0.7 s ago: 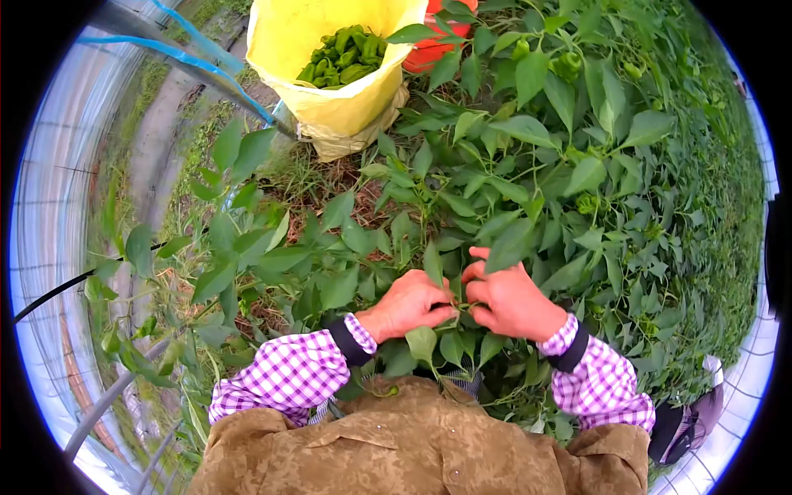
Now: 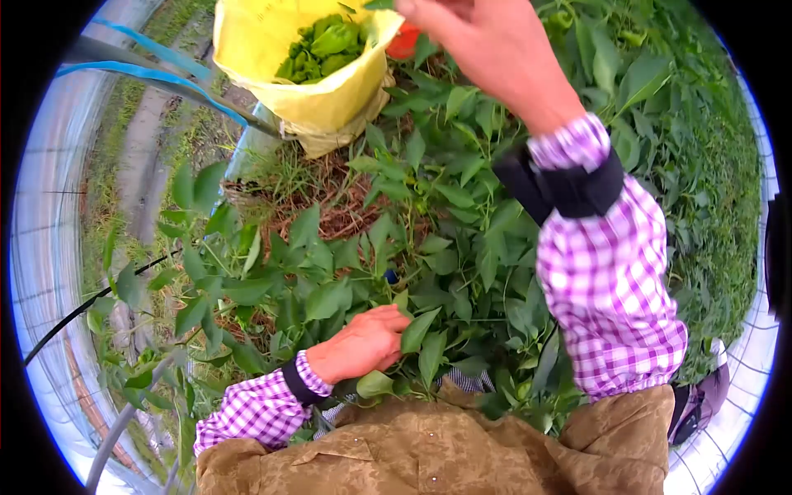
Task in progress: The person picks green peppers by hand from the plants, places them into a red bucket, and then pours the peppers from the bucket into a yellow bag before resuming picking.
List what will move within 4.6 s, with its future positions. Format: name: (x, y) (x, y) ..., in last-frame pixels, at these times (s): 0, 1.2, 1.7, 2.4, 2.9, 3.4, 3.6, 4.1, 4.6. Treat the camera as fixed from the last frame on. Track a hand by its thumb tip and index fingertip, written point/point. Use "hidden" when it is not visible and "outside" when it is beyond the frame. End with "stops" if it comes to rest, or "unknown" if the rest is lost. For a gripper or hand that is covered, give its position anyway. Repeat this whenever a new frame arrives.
green pepper: hidden hidden hidden hidden hidden (528, 277) (527, 270) (544, 273) (572, 279)
left hand: (391, 354)/(401, 344) (446, 337)/(464, 311) (376, 402)/(376, 399) (499, 354)/(498, 350) (495, 285)/(494, 285) (500, 290)/(497, 289) (499, 289)/(490, 289) (486, 285)/(481, 280) (478, 285)/(476, 279)
right hand: (410, 17)/(419, 3) (485, 332)/(483, 330) (496, 291)/(495, 289) (488, 284)/(478, 283) (511, 290)/(501, 281) (520, 274)/(514, 263) (521, 263)/(518, 254) (509, 271)/(511, 258) (544, 294)/(571, 255)

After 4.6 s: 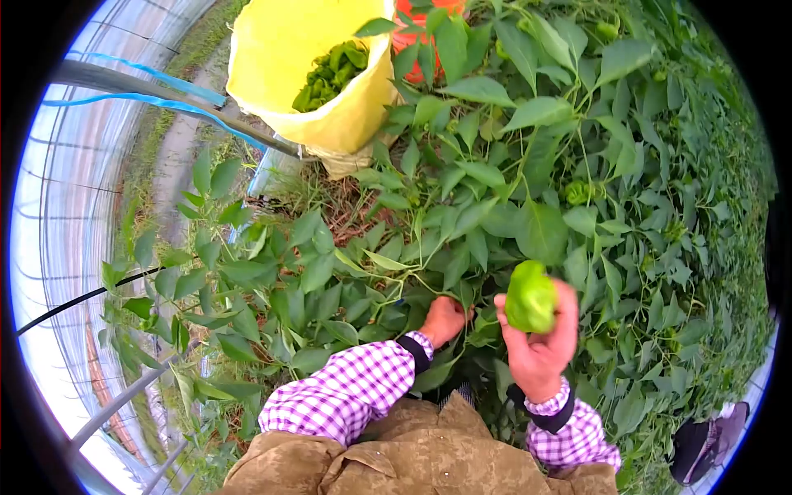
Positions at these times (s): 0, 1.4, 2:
left hand: (468, 308)/(467, 303) (432, 339)/(433, 335) (452, 344)/(451, 340)
right hand: (496, 312)/(529, 271) (457, 342)/(457, 340) (437, 64)/(449, 50)

